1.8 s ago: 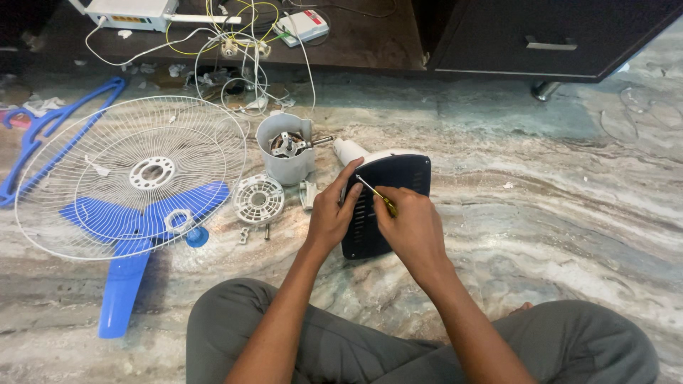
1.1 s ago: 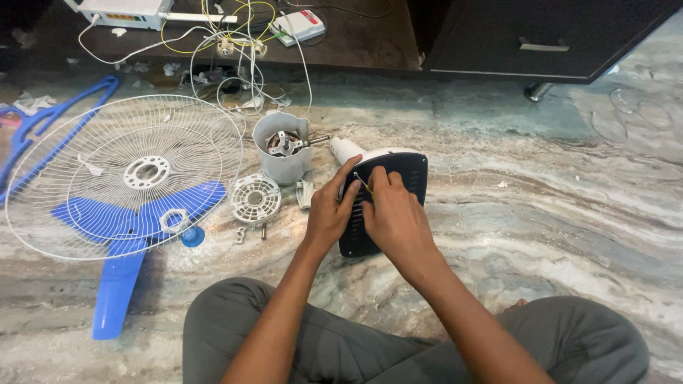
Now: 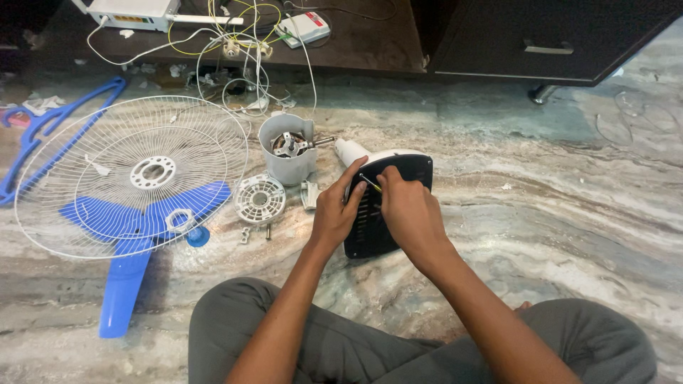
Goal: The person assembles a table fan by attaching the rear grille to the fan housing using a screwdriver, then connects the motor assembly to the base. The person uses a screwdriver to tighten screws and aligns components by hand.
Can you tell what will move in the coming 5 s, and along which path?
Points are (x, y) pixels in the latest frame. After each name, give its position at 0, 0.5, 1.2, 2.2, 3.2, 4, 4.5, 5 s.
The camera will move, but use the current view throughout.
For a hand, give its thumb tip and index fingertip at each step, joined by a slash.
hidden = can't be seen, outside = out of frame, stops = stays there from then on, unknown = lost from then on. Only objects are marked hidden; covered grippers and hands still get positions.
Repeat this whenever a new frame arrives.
yellow-handled screwdriver: (378, 189) (373, 184) (370, 181) (374, 185) (381, 200) (368, 186) (379, 203) (370, 194)
right hand: (377, 178)/(388, 185) (374, 187)/(381, 187) (376, 188)/(380, 191) (374, 183)/(375, 185) (373, 182)/(368, 190) (366, 184)/(372, 187) (367, 182)/(368, 190) (359, 186)/(366, 186)

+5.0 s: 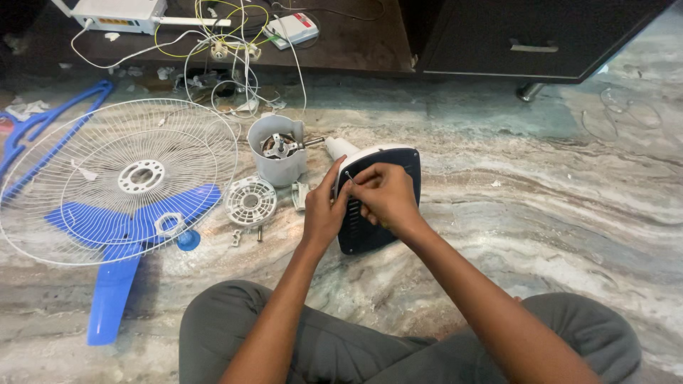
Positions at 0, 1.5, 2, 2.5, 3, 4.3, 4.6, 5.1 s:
white fan stand with black-bottomed base: (374, 193) (377, 184) (373, 189) (373, 189) (373, 187) (426, 198) (428, 192) (433, 191)
yellow-handled screwdriver: (361, 193) (360, 213) (368, 210) (367, 205) (383, 216) hidden hidden (402, 208)
left hand: (350, 184)/(343, 157) (351, 186)/(343, 156) (350, 182)/(343, 156) (345, 183)/(339, 156) (354, 186)/(338, 161) (361, 229)/(356, 192) (364, 232)/(362, 197) (368, 228)/(361, 203)
right hand: (349, 185)/(356, 185) (357, 181)/(354, 187) (349, 181)/(350, 184) (350, 177)/(348, 180) (371, 187)/(363, 189) (442, 187)/(458, 165) (448, 165)/(456, 150) (403, 229)/(399, 189)

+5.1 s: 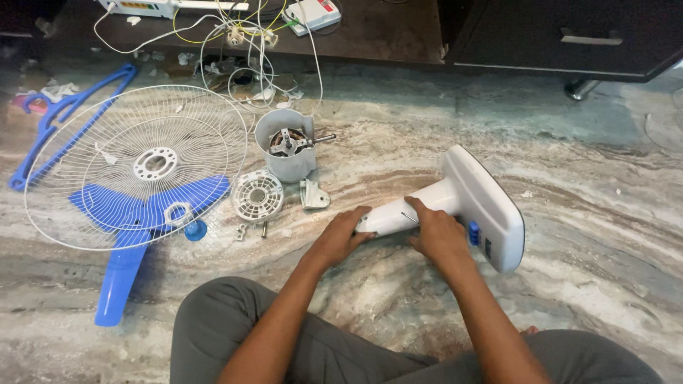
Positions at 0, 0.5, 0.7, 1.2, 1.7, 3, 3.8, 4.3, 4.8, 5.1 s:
white fan stand with black-bottomed base: (448, 203) (450, 193) (454, 199) (456, 213) (457, 214) (451, 213) (450, 213) (451, 214) (455, 203) (454, 203)
white plastic neck bracket: (314, 195) (314, 195) (314, 195) (319, 198) (346, 206) (343, 186) stops
left hand: (374, 236)/(370, 210) (377, 227)/(371, 207) (353, 206)/(334, 193) (319, 203)/(308, 193) (343, 212)/(334, 192) (346, 190)/(342, 178) (339, 196)/(338, 182) (345, 197)/(340, 187) (351, 199)/(338, 178) (350, 199)/(336, 175)
right hand: (410, 241)/(410, 198) (409, 224)/(410, 191) (410, 224)/(415, 193) (418, 227)/(422, 204) (422, 230)/(411, 196) (404, 227)/(406, 189) (397, 233)/(399, 194) (398, 232)/(401, 193) (404, 223)/(406, 190) (402, 223)/(406, 190)

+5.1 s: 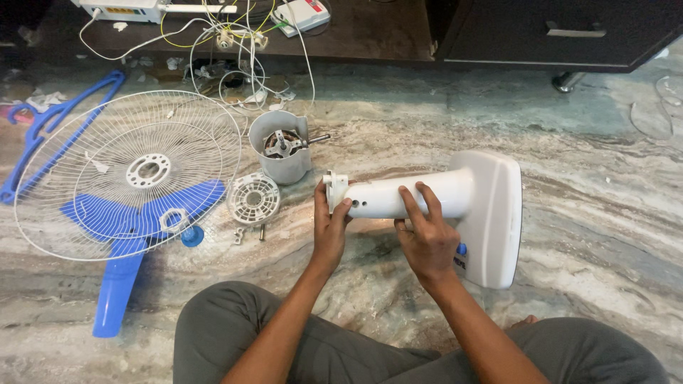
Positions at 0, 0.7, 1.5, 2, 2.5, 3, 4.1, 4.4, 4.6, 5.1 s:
white fan stand with black-bottomed base: (451, 199) (451, 196) (444, 195) (428, 187) (438, 186) (436, 189) (462, 204) (464, 204) (465, 203) (449, 194)
yellow-handled screwdriver: hidden hidden hidden (380, 228) hidden hidden hidden hidden hidden (393, 209)
white plastic neck bracket: (336, 189) (335, 192) (332, 192) (326, 191) (336, 190) (337, 185) (348, 187) (350, 187) (352, 186) (340, 187)
metal bolt: (261, 233) (261, 233) (261, 233) (261, 233) (261, 233) hidden (362, 203) (364, 203) (365, 205) (359, 206)
left hand: (347, 200)/(332, 176) (346, 199)/(331, 180) (343, 199)/(327, 182) (334, 195)/(326, 186) (345, 193)/(335, 183) (348, 193)/(335, 178) (358, 198)/(345, 174) (359, 197)/(345, 173) (361, 198)/(347, 174) (352, 194)/(339, 178)
right hand: (400, 221)/(402, 189) (401, 221)/(403, 186) (396, 221)/(397, 184) (370, 230)/(380, 225) (279, 261)/(269, 240) (323, 270)/(318, 264) (369, 207)/(366, 197) (369, 206)/(370, 197) (370, 206)/(372, 199) (378, 228)/(386, 175)

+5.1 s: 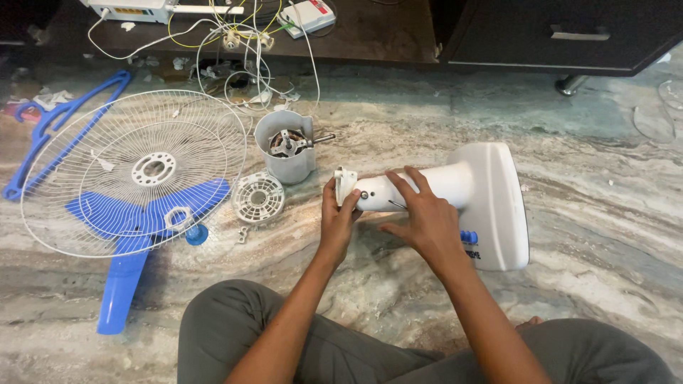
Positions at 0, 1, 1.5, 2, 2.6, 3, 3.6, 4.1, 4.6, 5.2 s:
white fan stand with black-bottomed base: (455, 191) (456, 202) (454, 202) (457, 202) (451, 203) (446, 203) (451, 206) (451, 208) (458, 209) (457, 213)
yellow-handled screwdriver: (398, 206) (399, 207) (395, 210) (399, 207) (395, 208) (387, 214) (389, 214) (389, 217) hidden hidden
white plastic neck bracket: (345, 185) (351, 200) (347, 202) (350, 197) (346, 196) (341, 200) (348, 216) (353, 219) stops
screw with white wing knob: (242, 235) (242, 235) (242, 235) (242, 235) (242, 235) (242, 235) (242, 235) (242, 235) (285, 227) (339, 217)
left hand: (356, 191)/(343, 175) (346, 189)/(344, 188) (363, 203)/(342, 191) (365, 201)/(341, 186) (359, 201)/(343, 188) (354, 204)/(335, 192) (346, 206)/(338, 202) (332, 205)/(325, 197) (254, 224)/(238, 213) (346, 222)/(346, 213)
right hand: (383, 225)/(391, 172) (390, 224)/(394, 188) (389, 230)/(389, 191) (389, 227)/(393, 187) (386, 228)/(389, 188) (382, 230)/(382, 193) (388, 230)/(389, 193) (389, 233)/(389, 195) (372, 220)/(377, 208) (380, 234)/(376, 214)

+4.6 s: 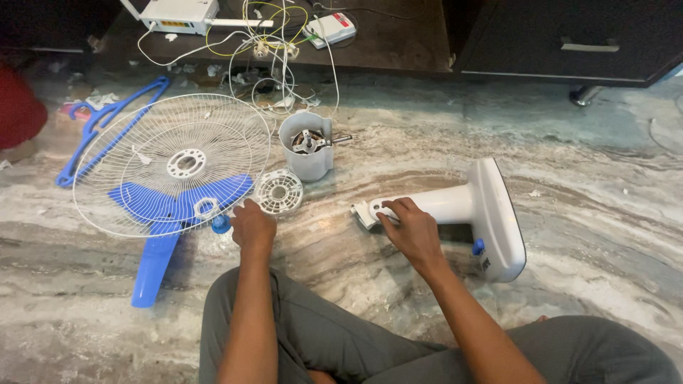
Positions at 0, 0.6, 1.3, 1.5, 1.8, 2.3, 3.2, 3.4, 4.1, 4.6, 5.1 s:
white fan stand with black-bottomed base: (461, 207) (459, 210) (457, 208) (456, 208) (456, 211) (469, 207) (478, 206) (480, 205) (479, 205) (479, 197) (474, 191)
white plastic neck bracket: (364, 215) (364, 217) (359, 213) (359, 214) (358, 215) (367, 203) (376, 199) (377, 200) (374, 201) (372, 203) (372, 211)
screw with white wing knob: (298, 221) (348, 213) (395, 201) (393, 200) (390, 201) (392, 190) (406, 193) (408, 192) (400, 193) (395, 194) (394, 194)
left hand: (269, 218)/(255, 208) (355, 219)/(355, 211) (374, 224)/(345, 206) (375, 229)/(350, 204) (368, 232)/(355, 198) (375, 221)/(364, 188) (384, 220)/(371, 180) (386, 219)/(373, 182) (386, 219)/(369, 187) (387, 214)/(364, 195) (392, 216)/(376, 213)
right hand: (379, 216)/(384, 205) (387, 228)/(383, 209) (395, 203)/(397, 194) (396, 202)/(398, 194) (394, 203)/(395, 196) (399, 194)/(402, 185) (414, 197)/(415, 187) (415, 195)/(416, 185) (404, 197)/(402, 185) (393, 216)/(395, 180) (395, 222)/(392, 181)

